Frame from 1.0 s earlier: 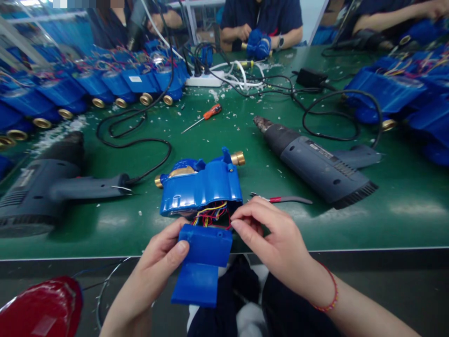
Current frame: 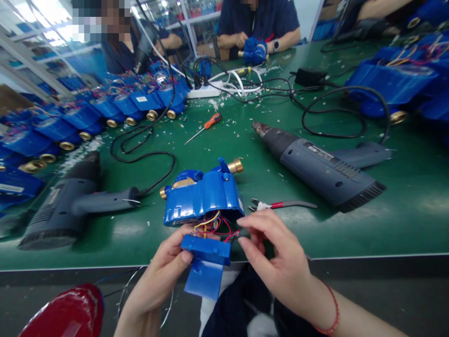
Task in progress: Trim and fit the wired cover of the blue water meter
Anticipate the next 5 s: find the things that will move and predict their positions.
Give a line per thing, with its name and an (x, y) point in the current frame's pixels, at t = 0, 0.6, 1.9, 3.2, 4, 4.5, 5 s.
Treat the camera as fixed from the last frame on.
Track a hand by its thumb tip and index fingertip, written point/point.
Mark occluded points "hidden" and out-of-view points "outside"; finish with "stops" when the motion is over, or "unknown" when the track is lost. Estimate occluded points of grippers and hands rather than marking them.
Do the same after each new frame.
blue plastic wired meter cover: (206, 260) (204, 261) (195, 274) (217, 258) (232, 254) (213, 271) (224, 265)
red-handled side cutters: (278, 205) (278, 205) (278, 205) (278, 205) (286, 214) (251, 253) (254, 263)
left hand: (192, 249)/(207, 237) (192, 246)/(201, 227) (187, 245)/(199, 247) (207, 254)/(210, 238) (225, 260)/(220, 239) (199, 270)/(200, 249) (213, 269)/(212, 248)
right hand: (245, 237)/(238, 228) (262, 209)/(259, 220) (245, 225)/(237, 222) (251, 232)/(242, 236) (289, 223)/(282, 206) (265, 243)/(239, 226) (268, 259)/(242, 233)

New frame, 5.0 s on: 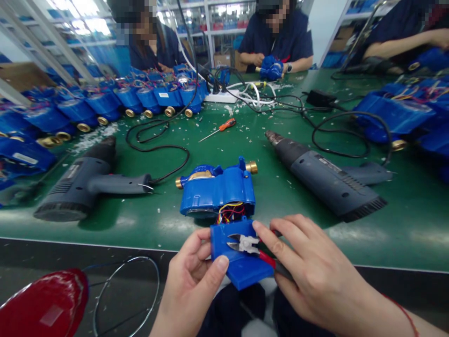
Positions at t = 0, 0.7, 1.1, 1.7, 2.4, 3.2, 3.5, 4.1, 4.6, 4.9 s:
blue plastic wired meter cover: (237, 253) (244, 247) (247, 239) (249, 233) (236, 242) (236, 233) stops
red-handled side cutters: (265, 255) (272, 249) (280, 260) (281, 263) (278, 249) (263, 268) (265, 266) (280, 251) (260, 266) (262, 269)
left hand: (229, 254)/(225, 238) (239, 253)/(230, 240) (249, 255)/(229, 239) (256, 252)/(238, 241) (228, 240)/(226, 232) (226, 242)/(227, 235) (225, 243)/(226, 236) (227, 240)/(223, 237) (224, 243)/(221, 238) (226, 241)/(224, 236)
right hand: (278, 253)/(256, 226) (289, 253)/(260, 224) (305, 276)/(274, 231) (299, 271)/(273, 239) (295, 253)/(268, 225) (287, 289)/(259, 242) (286, 278)/(258, 242) (295, 261)/(270, 257) (290, 294)/(256, 235) (298, 300)/(258, 239)

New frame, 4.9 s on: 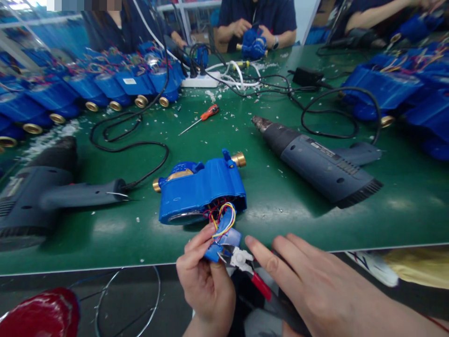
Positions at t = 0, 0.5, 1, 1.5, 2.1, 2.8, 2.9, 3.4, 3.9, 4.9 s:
red-handled side cutters: (257, 275) (258, 273) (265, 259) (283, 245) (261, 262) (258, 263) (258, 264) (263, 251) (256, 267) (257, 262)
left hand: (216, 247)/(212, 246) (214, 247)/(211, 245) (220, 246)/(211, 246) (217, 248)/(210, 228) (214, 245)/(207, 235) (213, 244)/(207, 237) stops
right hand: (298, 303)/(251, 243) (291, 291)/(251, 249) (296, 276)/(254, 248) (300, 251)/(272, 223) (290, 272)/(249, 232) (265, 259)/(239, 228) (272, 260)/(245, 231) (289, 259)/(253, 231) (276, 266)/(245, 237) (283, 272)/(246, 242)

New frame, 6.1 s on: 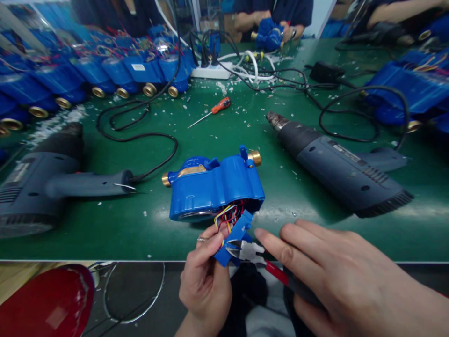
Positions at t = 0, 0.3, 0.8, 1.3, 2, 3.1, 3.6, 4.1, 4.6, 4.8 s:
red-handled side cutters: (272, 263) (271, 263) (270, 263) (269, 264) (278, 258) (270, 253) (274, 249) (301, 239) (301, 247) (293, 255)
left hand: (223, 244)/(220, 238) (224, 244)/(221, 240) (224, 246)/(221, 240) (222, 246)/(220, 238) (229, 244)/(221, 235) (226, 244)/(217, 243) (225, 244)/(219, 245) (223, 250)/(208, 241) (213, 231)/(205, 245) (212, 231)/(204, 242)
right hand: (302, 277)/(261, 240) (301, 271)/(261, 241) (300, 273)/(262, 244) (297, 275)/(260, 246) (300, 273)/(265, 246) (290, 257)/(256, 236) (293, 271)/(263, 266) (302, 254)/(283, 219) (304, 251)/(291, 219) (302, 261)/(282, 229)

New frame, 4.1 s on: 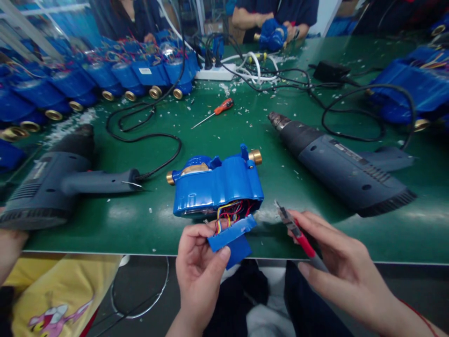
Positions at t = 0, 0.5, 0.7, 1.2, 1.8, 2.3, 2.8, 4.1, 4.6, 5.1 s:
blue plastic wired meter cover: (234, 241) (230, 241) (231, 242) (236, 241) (230, 243) (230, 244) (230, 244) (237, 232) stops
red-handled side cutters: (300, 236) (300, 244) (293, 252) (287, 247) (292, 243) (292, 284) (308, 255) (279, 254) (280, 252) (283, 252)
left hand: (224, 245)/(210, 236) (214, 226)/(206, 240) (213, 227)/(205, 237) (214, 221)/(207, 226) (230, 243)/(213, 221) unknown
right hand: (301, 251)/(281, 216) (304, 249)/(291, 216) (302, 258)/(282, 226) (298, 256)/(277, 224) (304, 251)/(285, 221) (305, 277)/(279, 250) (313, 262)/(297, 229) (290, 258)/(266, 227) (296, 253)/(269, 231) (302, 257)/(270, 225)

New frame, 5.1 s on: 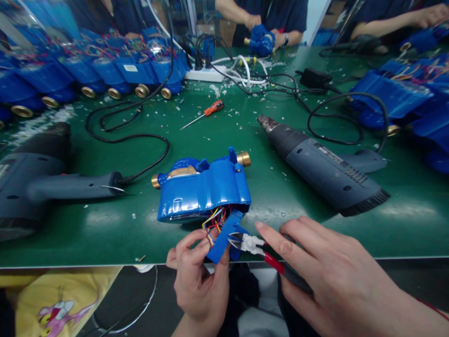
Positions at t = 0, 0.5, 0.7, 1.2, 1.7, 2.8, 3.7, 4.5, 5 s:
left hand: (220, 243)/(212, 245) (221, 244)/(213, 244) (222, 243)/(214, 244) (224, 240)/(219, 244) (221, 239)/(219, 242) (221, 240)/(218, 247) (220, 241)/(219, 247) (220, 241)/(219, 246) (220, 241)/(221, 249)
right hand: (289, 260)/(258, 229) (298, 278)/(259, 232) (297, 281)/(257, 235) (299, 272)/(258, 235) (298, 267)/(258, 235) (292, 259)/(259, 234) (292, 263)/(255, 233) (290, 258)/(254, 233) (299, 260)/(260, 228)

